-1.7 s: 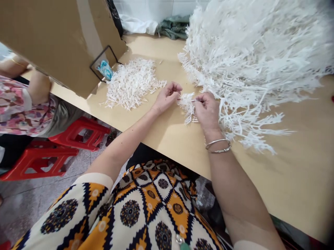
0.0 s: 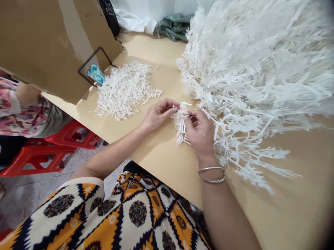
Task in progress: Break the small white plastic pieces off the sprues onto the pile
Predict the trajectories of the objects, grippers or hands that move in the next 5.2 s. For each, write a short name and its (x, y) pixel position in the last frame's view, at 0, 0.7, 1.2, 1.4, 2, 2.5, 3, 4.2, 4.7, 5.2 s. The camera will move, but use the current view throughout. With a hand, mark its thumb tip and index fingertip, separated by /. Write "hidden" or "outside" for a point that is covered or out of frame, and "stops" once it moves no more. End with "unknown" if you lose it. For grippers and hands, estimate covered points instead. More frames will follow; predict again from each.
white plastic branched sprue: (181, 123) (186, 118) (184, 115) (183, 116) (184, 117) (186, 122) (189, 128) (180, 118) (183, 128) (183, 127)
left hand: (178, 109)/(178, 106) (179, 110)/(181, 99) (180, 111)/(179, 112) (179, 108)/(181, 110) (178, 109)/(178, 102) (181, 121)/(177, 117) (169, 117)/(176, 115) (181, 118)/(181, 114) (183, 122)/(179, 121) (184, 124)/(179, 123)
right hand: (188, 118)/(187, 117) (195, 115)/(197, 115) (193, 116)/(194, 117) (193, 115)/(198, 116) (200, 119)/(199, 116) (198, 120)/(188, 117) (198, 129)/(187, 121) (182, 122)/(182, 121) (183, 124)/(182, 125) (182, 124)/(182, 124)

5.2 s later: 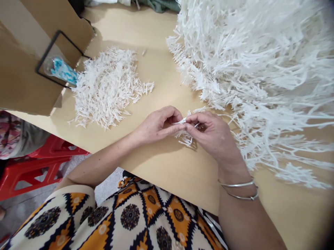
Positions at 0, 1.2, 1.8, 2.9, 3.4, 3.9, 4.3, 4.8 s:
white plastic branched sprue: (186, 129) (186, 127) (185, 123) (183, 126) (187, 125) (185, 122) (184, 124) (185, 125)
left hand: (188, 127)/(180, 124) (182, 118)/(180, 114) (175, 108)/(171, 107) (186, 119)/(177, 119) (186, 127)/(181, 128) (170, 105)/(169, 90) (181, 119)/(177, 119) (181, 123)/(176, 126)
right hand: (183, 125)/(183, 125) (184, 119)/(184, 119) (189, 115)/(188, 116) (183, 119)/(183, 119) (186, 121)/(184, 122) (189, 118)/(189, 120) (186, 119)/(186, 119) (187, 121)/(186, 122)

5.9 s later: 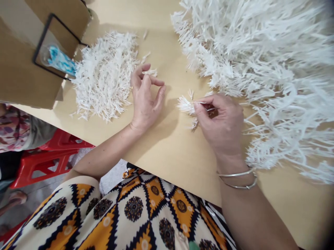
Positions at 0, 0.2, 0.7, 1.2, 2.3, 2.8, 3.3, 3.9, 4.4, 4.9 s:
white plastic branched sprue: (189, 108) (190, 111) (188, 110) (191, 112) (190, 114) (199, 112) (193, 112) stops
small white plastic piece: hidden hidden hidden hidden hidden (188, 106) (177, 81) stops
left hand: (170, 88)/(164, 83) (184, 103)/(183, 97) (184, 102)/(180, 106) (191, 109)/(184, 113) (192, 108)/(184, 114) (192, 108)/(183, 115) (183, 98)/(183, 92) (184, 104)/(180, 107) (190, 108)/(181, 110) (174, 90)/(167, 83)
right hand: (197, 105)/(195, 109) (195, 105)/(193, 109) (190, 108)/(190, 110) (196, 108)/(194, 111) (193, 109)/(193, 109) (206, 101)/(206, 104) (197, 104)/(197, 106) (194, 107)/(194, 107) (192, 108)/(194, 110) unknown

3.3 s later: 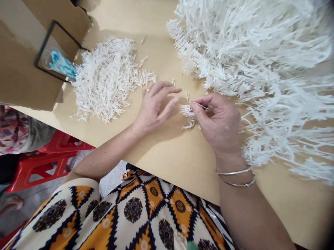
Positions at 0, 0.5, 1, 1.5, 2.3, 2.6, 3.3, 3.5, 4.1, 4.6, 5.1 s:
white plastic branched sprue: (189, 112) (188, 112) (188, 114) (188, 113) (187, 111) (199, 109) (191, 113) (191, 113) (187, 114) (193, 114) (191, 115)
left hand: (179, 99)/(179, 94) (181, 105)/(176, 108) (186, 109)/(178, 111) (171, 92)/(164, 85) (187, 109)/(178, 112) (192, 117)/(183, 119) (187, 106)/(181, 109) (186, 106)/(180, 109) (188, 110)/(178, 114) (189, 108)/(180, 111) (191, 109)/(182, 110)

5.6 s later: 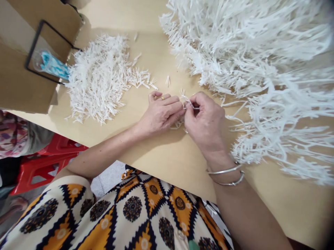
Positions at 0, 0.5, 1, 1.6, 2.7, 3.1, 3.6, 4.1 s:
white plastic branched sprue: (186, 110) (194, 109) (187, 111) (202, 107) (185, 110) (183, 108) (183, 112) (186, 124)
left hand: (187, 114)/(176, 120) (179, 104)/(176, 110) (180, 105)/(182, 93) (179, 107)/(176, 110) (179, 104)/(178, 101) (177, 100)/(172, 106) (174, 104)/(168, 106) (182, 109)/(180, 109)
right hand: (187, 100)/(190, 108) (197, 95)/(200, 100) (188, 104)/(187, 104) (205, 96)/(207, 96) (196, 95)/(200, 94) (188, 103)/(196, 98) (187, 102)/(189, 106) (179, 113)/(191, 107)

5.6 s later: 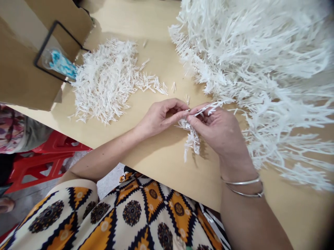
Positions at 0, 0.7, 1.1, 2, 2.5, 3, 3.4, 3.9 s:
white plastic branched sprue: (191, 128) (184, 127) (186, 129) (190, 124) (188, 122) (188, 126) (182, 119) (185, 120)
left hand: (191, 114)/(187, 112) (154, 85)/(149, 74) (188, 115)/(181, 115) (187, 116)/(181, 113) (183, 110)/(174, 111) (188, 117)/(182, 118) (156, 86)/(157, 84) (187, 114)/(182, 110)
right hand: (188, 117)/(189, 115) (182, 119)/(184, 119) (186, 117)/(187, 117) (199, 108)/(195, 113) (201, 107)/(195, 111) (194, 110)/(190, 111) (198, 109)/(190, 111) (201, 110)/(196, 109)

